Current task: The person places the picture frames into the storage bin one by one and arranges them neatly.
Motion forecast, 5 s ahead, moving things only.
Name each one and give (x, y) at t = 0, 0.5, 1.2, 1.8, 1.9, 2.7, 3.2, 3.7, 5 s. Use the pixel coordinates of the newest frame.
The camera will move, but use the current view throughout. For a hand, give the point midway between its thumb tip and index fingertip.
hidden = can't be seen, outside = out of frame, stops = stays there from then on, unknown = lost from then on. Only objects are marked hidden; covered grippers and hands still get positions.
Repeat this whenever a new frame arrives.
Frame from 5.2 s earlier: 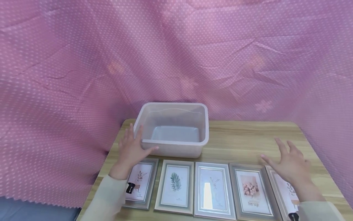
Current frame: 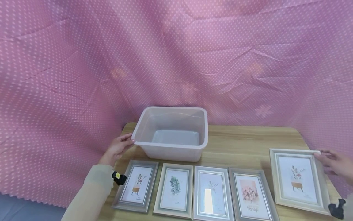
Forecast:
cream picture frame with potted plant print: hidden (294, 162) (276, 136) (253, 115) (249, 112) (219, 104) (206, 109) (202, 116) (201, 126)

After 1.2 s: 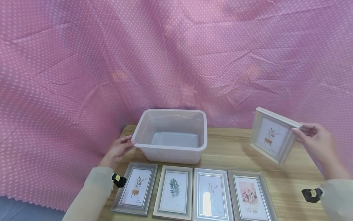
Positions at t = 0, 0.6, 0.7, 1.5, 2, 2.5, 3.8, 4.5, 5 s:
cream picture frame with potted plant print: (273, 136) (250, 115) (247, 112) (218, 104) (205, 109) (202, 116) (201, 127) stops
right hand: (294, 129) (272, 114) (269, 112) (234, 105) (218, 109) (211, 117) (202, 130) (200, 134) (200, 136)

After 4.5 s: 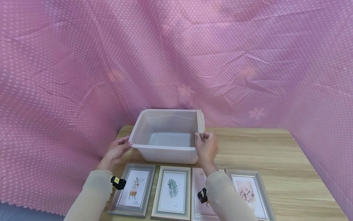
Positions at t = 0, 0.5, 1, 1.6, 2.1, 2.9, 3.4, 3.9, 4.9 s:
right hand: (198, 134) (197, 136) (197, 137) (197, 138) (208, 146) (233, 152) (247, 159) (256, 168) (253, 174)

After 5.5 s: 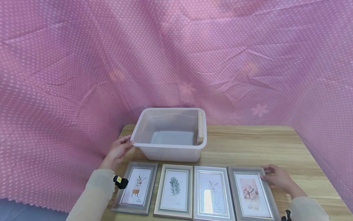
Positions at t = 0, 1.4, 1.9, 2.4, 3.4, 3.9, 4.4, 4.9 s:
gray picture frame with pink bouquet print: (252, 194) (260, 170) (257, 154) (246, 131) (226, 97) (210, 93) (197, 98) (190, 110)
right hand: (259, 172) (271, 144) (271, 135) (263, 122) (241, 98) (224, 94) (208, 100) (197, 111)

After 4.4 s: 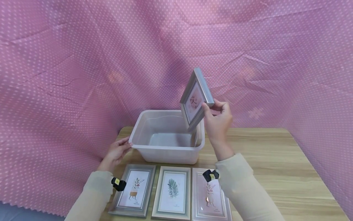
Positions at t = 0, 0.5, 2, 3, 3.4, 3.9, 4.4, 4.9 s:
gray picture frame with pink bouquet print: (195, 100) (189, 112) (188, 127) (192, 128) stops
right hand: (206, 102) (195, 113) (187, 134) (189, 137) (190, 138) (191, 138) (195, 140) (200, 148)

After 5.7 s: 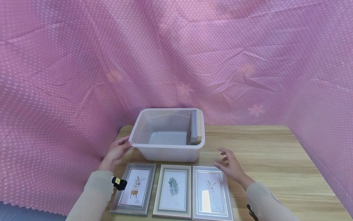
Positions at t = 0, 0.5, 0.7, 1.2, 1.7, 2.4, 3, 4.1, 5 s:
silver-white picture frame with potted plant print: (211, 193) (211, 193) (211, 193) (211, 193) (211, 191) (211, 191) (214, 187) (229, 161) (238, 132)
right hand: (214, 156) (220, 162) (221, 165) (219, 169) (219, 172) (221, 171) (223, 165) (242, 139) (253, 125)

